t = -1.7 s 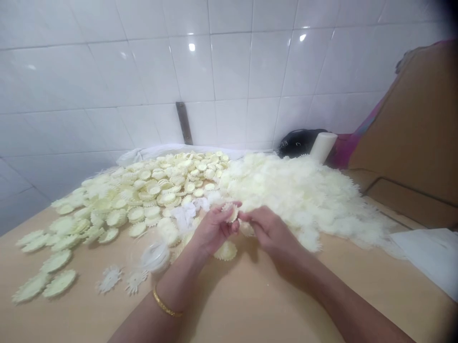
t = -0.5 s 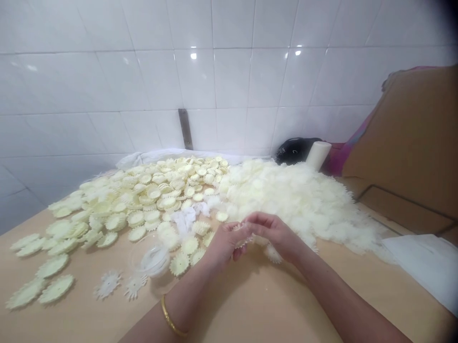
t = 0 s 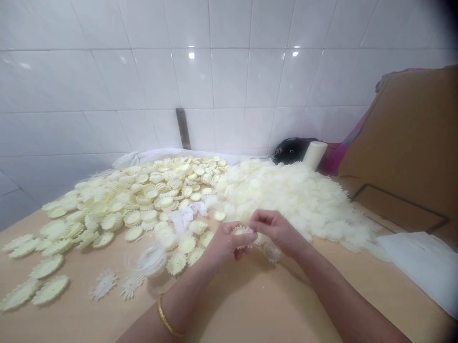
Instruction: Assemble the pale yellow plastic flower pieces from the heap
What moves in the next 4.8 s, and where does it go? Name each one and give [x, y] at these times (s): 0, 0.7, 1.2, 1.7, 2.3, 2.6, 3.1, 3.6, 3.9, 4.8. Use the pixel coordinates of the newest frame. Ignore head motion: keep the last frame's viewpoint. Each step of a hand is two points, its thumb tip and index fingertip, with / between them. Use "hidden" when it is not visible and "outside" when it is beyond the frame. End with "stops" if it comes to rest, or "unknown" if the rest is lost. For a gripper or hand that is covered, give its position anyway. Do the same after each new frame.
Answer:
pale yellow stack of flower pieces: [242, 235] [242, 233] [239, 230] [240, 236] [229, 225] [239, 232] [240, 233] [239, 237] [240, 235] [240, 232]
left hand: [256, 236]/[251, 238] [250, 230]/[252, 232] [251, 230]/[248, 233] [255, 233]/[242, 239] [228, 215]/[232, 224] [248, 232]/[249, 229] [247, 222]/[248, 235] [239, 215]/[249, 231] [242, 218]/[249, 230] [249, 225]/[250, 233]
right hand: [247, 223]/[254, 232] [270, 200]/[267, 207] [246, 230]/[242, 223] [247, 226]/[252, 235] [277, 197]/[275, 208] [278, 196]/[275, 195] [252, 216]/[247, 220] [245, 224]/[244, 234] [272, 198]/[273, 209] [256, 213]/[253, 220]

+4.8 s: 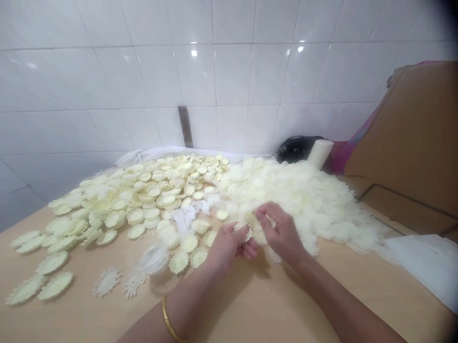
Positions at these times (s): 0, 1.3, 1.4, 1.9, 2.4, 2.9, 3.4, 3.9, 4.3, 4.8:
pale yellow stack of flower pieces: [243, 232] [248, 230] [247, 232] [240, 222] [248, 218] [246, 220] [244, 227] [251, 222] [255, 223] [247, 223]
left hand: [252, 225]/[253, 233] [254, 229]/[253, 230] [252, 228]/[252, 231] [244, 214]/[241, 223] [256, 220]/[254, 221] [251, 214]/[252, 225] [249, 214]/[243, 231] [251, 216]/[252, 226] [252, 219]/[251, 233] [253, 220]/[250, 230]
right hand: [259, 213]/[257, 220] [289, 197]/[286, 191] [285, 199]/[281, 191] [260, 210]/[253, 211] [255, 222]/[252, 214] [260, 216]/[254, 216] [252, 226]/[250, 221] [260, 212]/[265, 227] [264, 211]/[266, 221] [281, 199]/[277, 185]

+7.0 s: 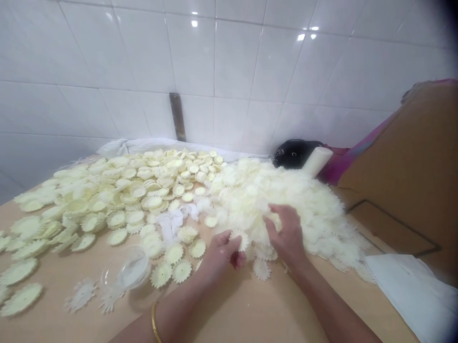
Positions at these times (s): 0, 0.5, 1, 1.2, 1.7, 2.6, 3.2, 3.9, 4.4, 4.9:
left hand: [243, 237]/[240, 247] [239, 233]/[238, 247] [240, 231]/[243, 246] [244, 233]/[248, 241] [246, 239]/[239, 251] [248, 241]/[240, 251] [246, 238]/[245, 244] [245, 239]/[239, 249] [239, 233]/[239, 250] [248, 244]/[245, 246]
right hand: [270, 218]/[269, 210] [242, 242]/[242, 239] [250, 233]/[252, 244] [252, 230]/[253, 243] [256, 226]/[260, 239] [272, 216]/[272, 209] [250, 234]/[250, 244] [278, 216]/[272, 207] [243, 244]/[243, 244] [246, 237]/[246, 241]

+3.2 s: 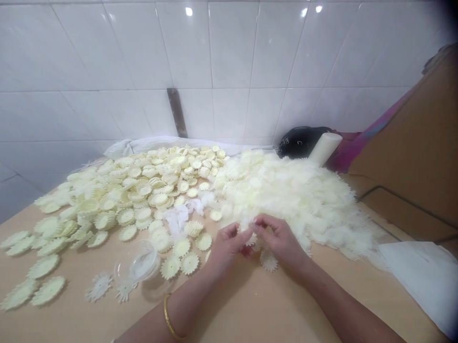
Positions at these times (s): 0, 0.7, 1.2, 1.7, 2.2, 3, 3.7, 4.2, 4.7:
pale yellow stack of flower pieces: [249, 235] [245, 233] [242, 238] [244, 232] [244, 232] [248, 237] [239, 238] [247, 233] [244, 233]
right hand: [254, 226]/[254, 235] [282, 206]/[276, 198] [247, 236]/[247, 236] [249, 229]/[251, 233] [248, 235]/[245, 230] [287, 202]/[282, 194] [246, 241]/[250, 242] [256, 223]/[259, 235] [266, 213]/[269, 223]

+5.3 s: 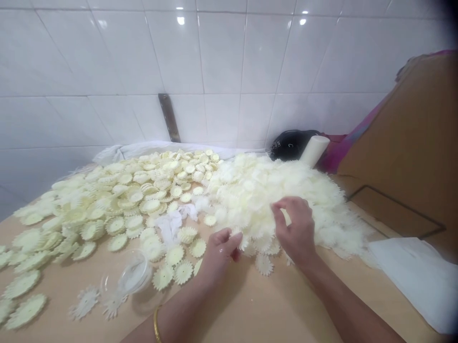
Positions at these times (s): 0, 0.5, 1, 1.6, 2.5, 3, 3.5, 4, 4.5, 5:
left hand: [241, 236]/[236, 249] [239, 230]/[242, 246] [243, 230]/[249, 245] [239, 230]/[242, 237] [241, 234]/[237, 244] [239, 234]/[237, 245] [237, 232]/[236, 242] [237, 233]/[239, 241] [247, 238]/[246, 246] [242, 240]/[240, 247]
right hand: [276, 208]/[274, 209] [242, 241]/[238, 236] [245, 237]/[241, 240] [246, 231]/[247, 243] [254, 226]/[251, 226] [271, 211]/[272, 218] [269, 210]/[267, 212] [243, 235]/[242, 242] [249, 227]/[261, 242] [251, 225]/[251, 241]

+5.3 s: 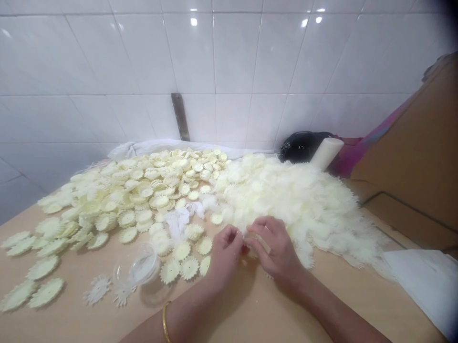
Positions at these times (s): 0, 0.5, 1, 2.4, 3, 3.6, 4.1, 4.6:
left hand: [247, 237]/[241, 245] [246, 231]/[240, 245] [249, 232]/[244, 241] [249, 238]/[247, 244] [248, 234]/[245, 243] [249, 234]/[247, 242] [256, 238]/[256, 247] [247, 240]/[246, 244]
right hand: [254, 237]/[249, 235] [256, 236]/[254, 237] [286, 206]/[286, 208] [257, 233]/[257, 229] [291, 207]/[289, 216] [269, 221]/[268, 217] [257, 227]/[269, 244] [258, 230]/[257, 230]

